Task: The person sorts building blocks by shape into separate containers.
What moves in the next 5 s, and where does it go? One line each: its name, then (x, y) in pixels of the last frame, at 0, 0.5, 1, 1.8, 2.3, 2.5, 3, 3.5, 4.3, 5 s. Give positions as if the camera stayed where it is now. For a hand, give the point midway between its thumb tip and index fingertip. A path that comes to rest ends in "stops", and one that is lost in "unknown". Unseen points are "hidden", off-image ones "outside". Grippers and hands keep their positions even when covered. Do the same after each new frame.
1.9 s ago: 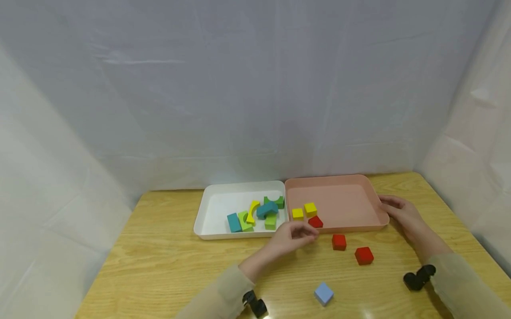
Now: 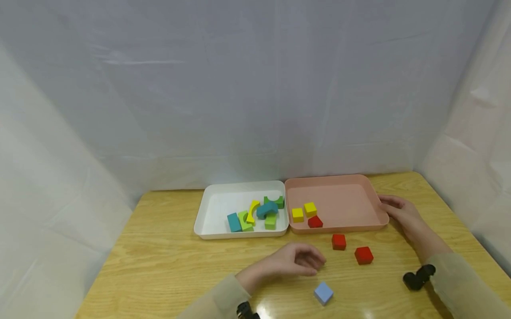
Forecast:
light blue cube: (323, 293) (323, 293) (323, 293) (323, 293) (323, 293) (324, 292) (324, 289) (323, 284) (323, 280) (323, 277)
left hand: (312, 262) (312, 268) (313, 277) (313, 280) (312, 282) (313, 281) (313, 278) (312, 273) (311, 268) (311, 265)

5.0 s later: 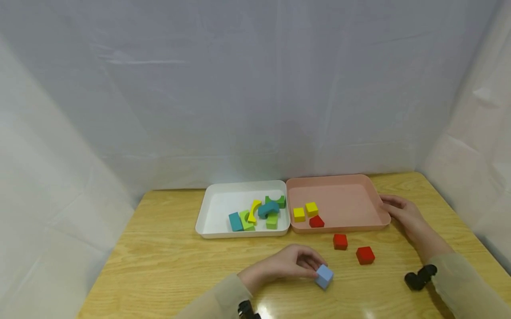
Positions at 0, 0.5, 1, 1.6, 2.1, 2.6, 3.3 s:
light blue cube: (324, 276) (325, 272) (326, 265) (328, 256) (328, 245) (330, 234) (328, 225)
left hand: (313, 265) (313, 260) (314, 256) (315, 246) (316, 236) (318, 226) (317, 218)

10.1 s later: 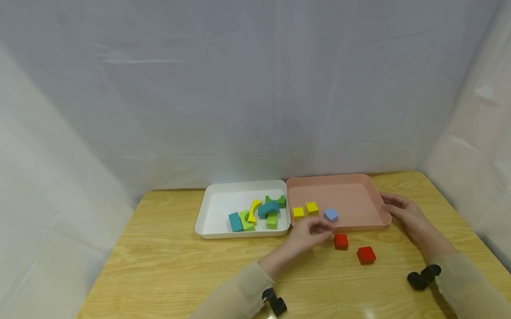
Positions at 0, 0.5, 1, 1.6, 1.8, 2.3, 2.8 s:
left hand: (325, 228) (324, 232) (324, 234) (327, 235) (328, 236) (330, 240) (332, 241)

